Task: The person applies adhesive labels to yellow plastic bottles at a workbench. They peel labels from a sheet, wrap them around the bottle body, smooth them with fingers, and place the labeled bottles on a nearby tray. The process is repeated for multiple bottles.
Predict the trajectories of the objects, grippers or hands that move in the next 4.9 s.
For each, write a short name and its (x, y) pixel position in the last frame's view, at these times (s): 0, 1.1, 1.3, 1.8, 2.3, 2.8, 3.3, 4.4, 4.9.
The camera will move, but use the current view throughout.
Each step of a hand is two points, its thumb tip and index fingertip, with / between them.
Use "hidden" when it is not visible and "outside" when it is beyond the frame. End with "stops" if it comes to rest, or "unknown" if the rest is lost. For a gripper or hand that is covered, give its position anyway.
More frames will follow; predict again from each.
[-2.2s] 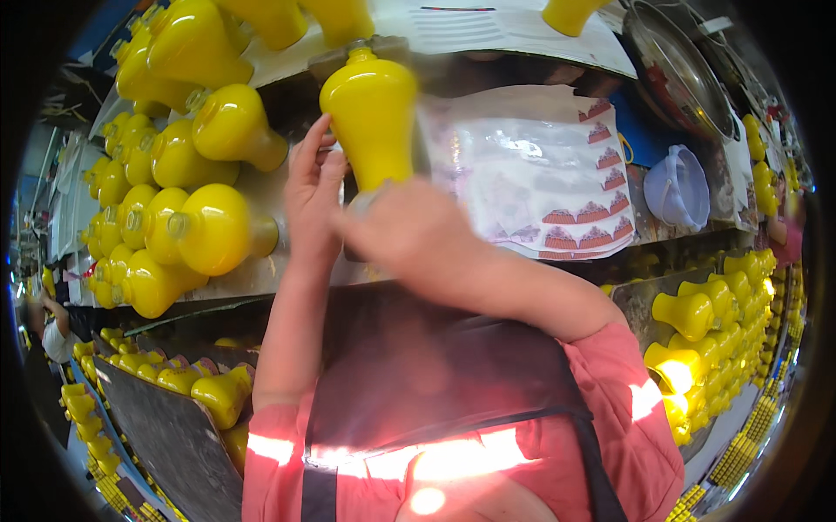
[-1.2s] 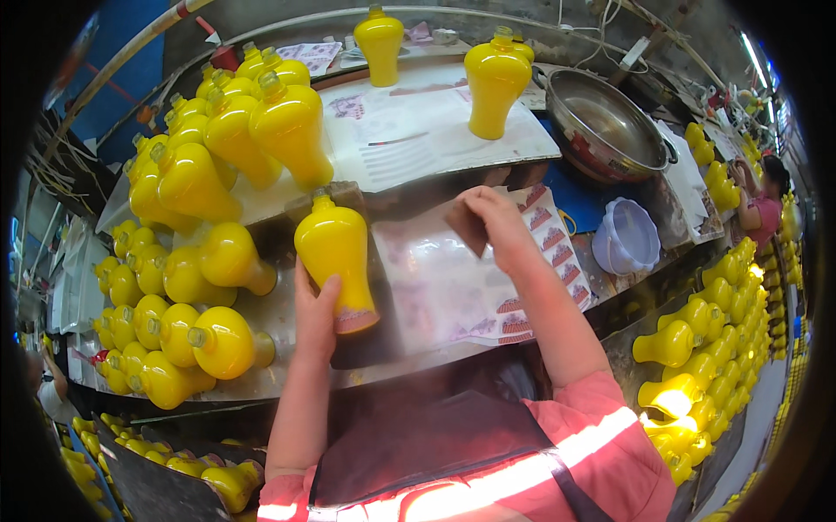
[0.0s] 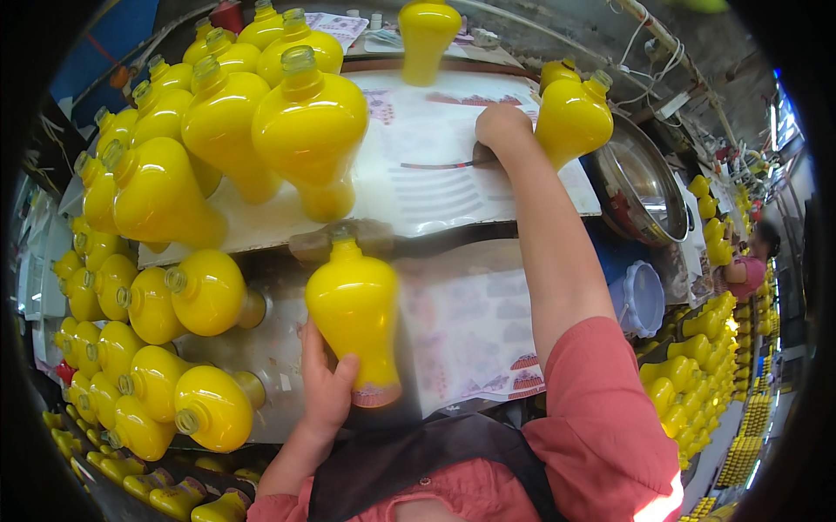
yellow bottle with patterned base band: (357, 320) (356, 313) (357, 315) (360, 312) (363, 313) (331, 282) (331, 282) (356, 310) (360, 315)
flat brown squeegee: (483, 154) (494, 206) (484, 179) (481, 154) (483, 148) (507, 285) (545, 398) hidden (587, 323)
clear decal with calligraphy: hidden (487, 127) (487, 127) (478, 117) (478, 120) (437, 229) (490, 367) hidden (557, 288)
left hand: (353, 353)/(330, 305) (351, 351)/(326, 301) (352, 351)/(326, 301) (356, 351)/(327, 300) (360, 349)/(327, 299) (405, 308)/(399, 263) (454, 334)/(459, 318) (352, 320)/(330, 272) (366, 327)/(310, 269)
right hand: (486, 124)/(488, 126) (490, 160)/(487, 161) (480, 143)/(485, 142) (478, 117)/(491, 118) (481, 118)/(487, 114) (462, 202)/(462, 200) (506, 348)/(512, 287) (651, 267)/(653, 269) (583, 270)/(581, 260)

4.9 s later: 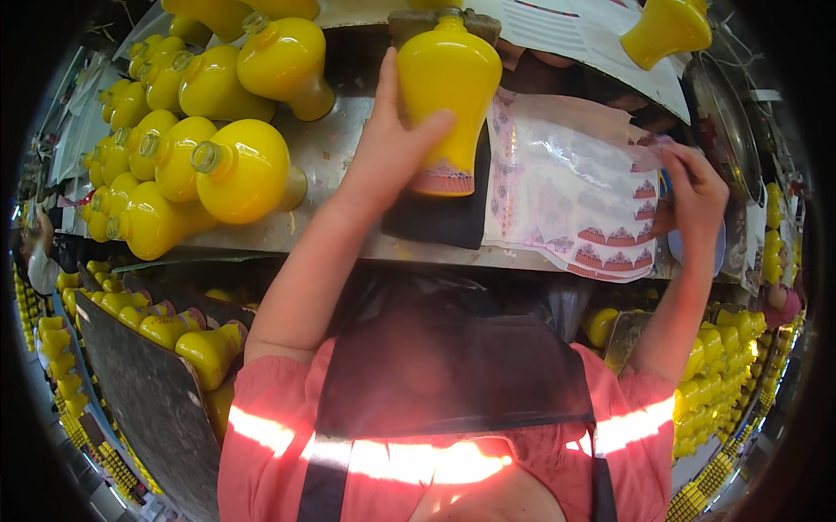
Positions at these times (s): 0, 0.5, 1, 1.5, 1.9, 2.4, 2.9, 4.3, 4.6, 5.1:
flat brown squeegee: (664, 215) (527, 143) (511, 101) (495, 147) (509, 146) (516, 180) (496, 207) (496, 157) (500, 157) (511, 157)
clear decal with calligraphy: (647, 157) (459, 96) (458, 90) (450, 87) (449, 77) (450, 88) (453, 92) (451, 75) stops
left hand: (451, 111)/(399, 59) (427, 108)/(389, 66) (446, 142)/(391, 68) (455, 143)/(390, 71) (457, 124)/(412, 44) (428, 105)/(391, 45) (423, 130)/(398, 70) (456, 116)/(434, 43) (460, 115)/(435, 44) (464, 118)/(428, 41)
right hand: (670, 156)/(669, 147) (477, 81)/(479, 87) (480, 22)/(478, 33) (462, 81)/(447, 44) (485, 74)/(467, 29) (486, 99)/(500, 51) (469, 141)/(506, 75) (473, 96)/(460, 39) (471, 101)/(460, 45) (476, 101)/(464, 49)

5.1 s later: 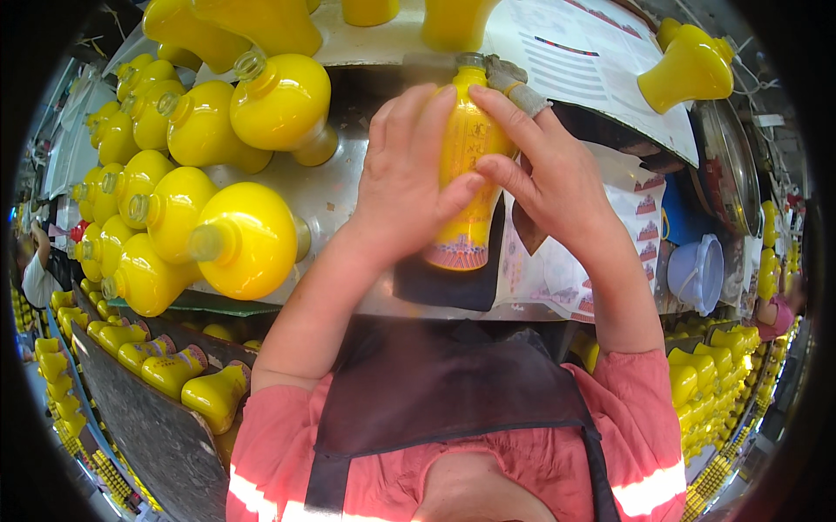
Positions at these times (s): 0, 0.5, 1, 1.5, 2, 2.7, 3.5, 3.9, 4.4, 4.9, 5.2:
flat brown squeegee: (528, 224) (510, 104) (483, 188) (506, 178) (515, 225) (507, 226) (497, 228) (540, 127) (478, 79) (504, 62) (471, 79)
left hand: (481, 179)/(447, 91) (469, 184)/(420, 81) (449, 192)/(401, 125) (442, 211)/(407, 123) (422, 191)/(412, 123) (450, 155)/(417, 94) (454, 93)/(450, 83) (437, 97)/(444, 79) (474, 133)/(437, 77) (442, 101)/(434, 70) (465, 109)/(430, 68)
right hand: (495, 160)/(485, 101) (528, 121)/(515, 98) (484, 202)/(499, 159) (507, 181)/(518, 157) (452, 272)/(446, 255) (484, 235)/(473, 223) (473, 172)/(487, 110) (538, 122)/(530, 99) (474, 67)/(468, 41) (495, 50)/(496, 27) (467, 66)/(466, 41)

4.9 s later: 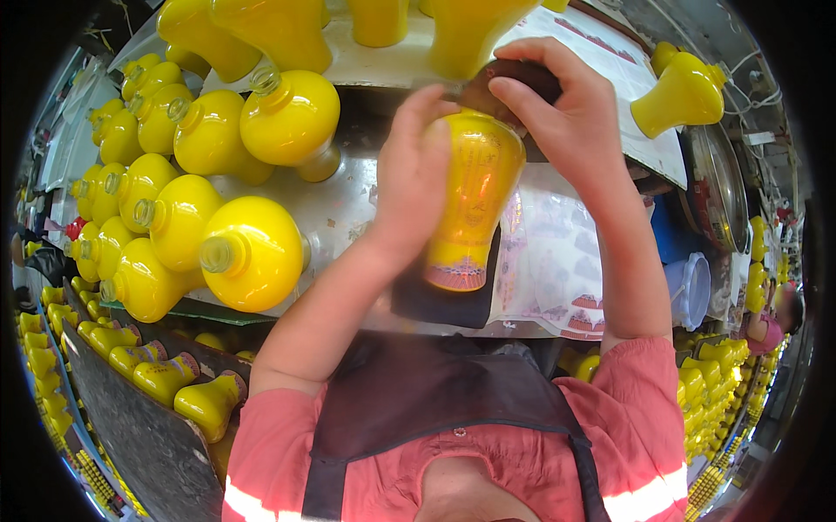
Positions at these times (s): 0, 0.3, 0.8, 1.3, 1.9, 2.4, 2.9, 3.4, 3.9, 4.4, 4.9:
flat brown squeegee: (507, 91) (475, 106) (527, 109) (503, 166) (470, 238) (508, 238) (512, 140) (522, 144) (511, 124) (485, 246) (529, 168)
clear decal with calligraphy: (481, 172) (484, 178) (485, 178) (481, 175) (482, 177) (467, 183) (471, 178) (473, 180) (471, 181) (458, 182) (462, 181)
left hand: (446, 127)/(438, 95) (467, 135)/(435, 93) (452, 109)/(449, 95) (457, 127)/(453, 105) (473, 126)/(451, 105) (444, 111)/(449, 111) (452, 137)/(458, 109) (455, 121)/(457, 107) (453, 148)/(444, 108) (446, 130)/(443, 105) (440, 128)/(438, 103)
right hand: (499, 80)/(501, 57) (472, 94)/(473, 70) (529, 94)/(528, 76) (524, 138)/(526, 122) (481, 264)/(472, 254) (496, 240)/(509, 229) (513, 131)/(527, 106) (524, 128)/(541, 112) (510, 100)/(519, 79) (493, 273)/(496, 272) (535, 163)/(546, 144)

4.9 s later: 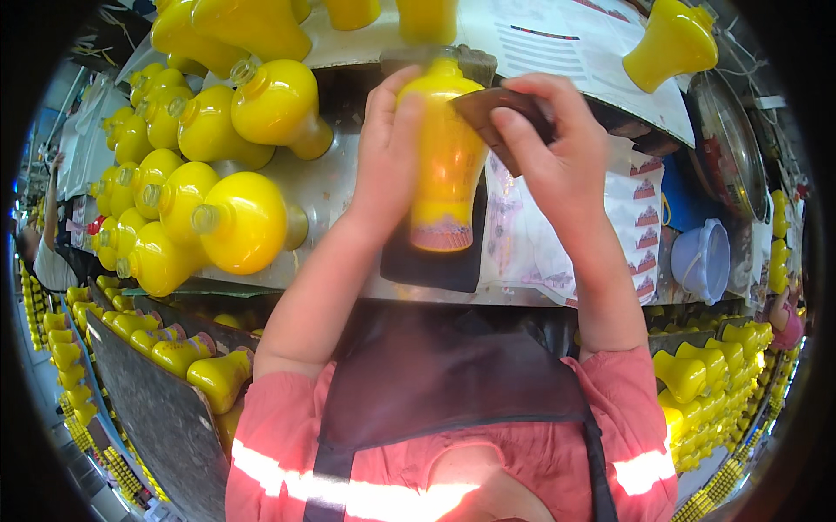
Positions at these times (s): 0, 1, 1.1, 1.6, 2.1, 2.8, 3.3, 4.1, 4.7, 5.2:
yellow bottle with patterned base band: (444, 150) (449, 158) (448, 154) (434, 136) (432, 144) (413, 146) (416, 144) (440, 141) stops
flat brown squeegee: (500, 121) (466, 64) (474, 60) (527, 125) (565, 186) (662, 231) hidden hidden (642, 242) (706, 256)
clear decal with calligraphy: (441, 144) (459, 144) (455, 140) (456, 136) hidden hidden hidden hidden hidden hidden
translucent white cover sheet: (536, 228) (536, 228) (536, 228) (536, 228) (536, 228) (536, 228) (536, 228) (589, 218) (664, 210) (676, 242)
left hand: (410, 94)/(412, 72) (441, 91)/(425, 78) (432, 80)/(431, 77) (350, 98)/(421, 95) (357, 101)/(405, 99) (388, 134)/(397, 110) (384, 138)/(392, 110) (410, 182)/(370, 111) (567, 227)/(550, 148) (652, 209)/(638, 137)
right hand: (506, 116)/(516, 95) (459, 55)/(459, 45) (473, 52)/(473, 41) (429, 241)/(413, 226) (583, 148)/(563, 150) (675, 174)/(671, 165) (535, 272)/(546, 272) (536, 264)/(544, 265) (660, 183)/(666, 183) (727, 173)/(726, 160)

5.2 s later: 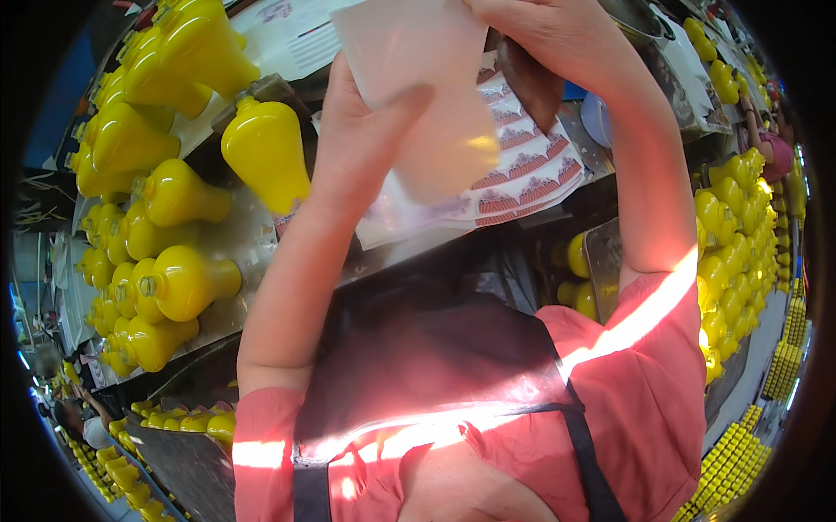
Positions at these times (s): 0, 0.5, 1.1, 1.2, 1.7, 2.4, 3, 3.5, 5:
yellow bottle with patterned base band: (268, 157) (268, 157) (285, 164) (287, 166) (297, 168) (303, 171) (295, 166) (296, 170) (237, 153)
flat brown squeegee: (529, 81) (584, 113) (735, 76) (692, 49) (355, 34) (334, 19) (331, 14) (319, 22) (426, 115)
translucent white cover sheet: (421, 91) (482, 115) (711, 29) (679, 45) hidden hidden hidden hidden hidden
clear decal with purple picture: (276, 12) (276, 12) (276, 12) (276, 12) (276, 12) hidden hidden hidden (314, 165)
left hand: (435, 87)/(397, 43) (397, 126)/(368, 66) (263, 164)/(232, 143) (265, 165)/(239, 143) (284, 174)/(243, 152) (297, 188)/(250, 158) (289, 179)/(249, 153) (292, 187)/(246, 156) (304, 186)/(286, 180)
right hand: outside (516, 42)/(514, 37) unknown

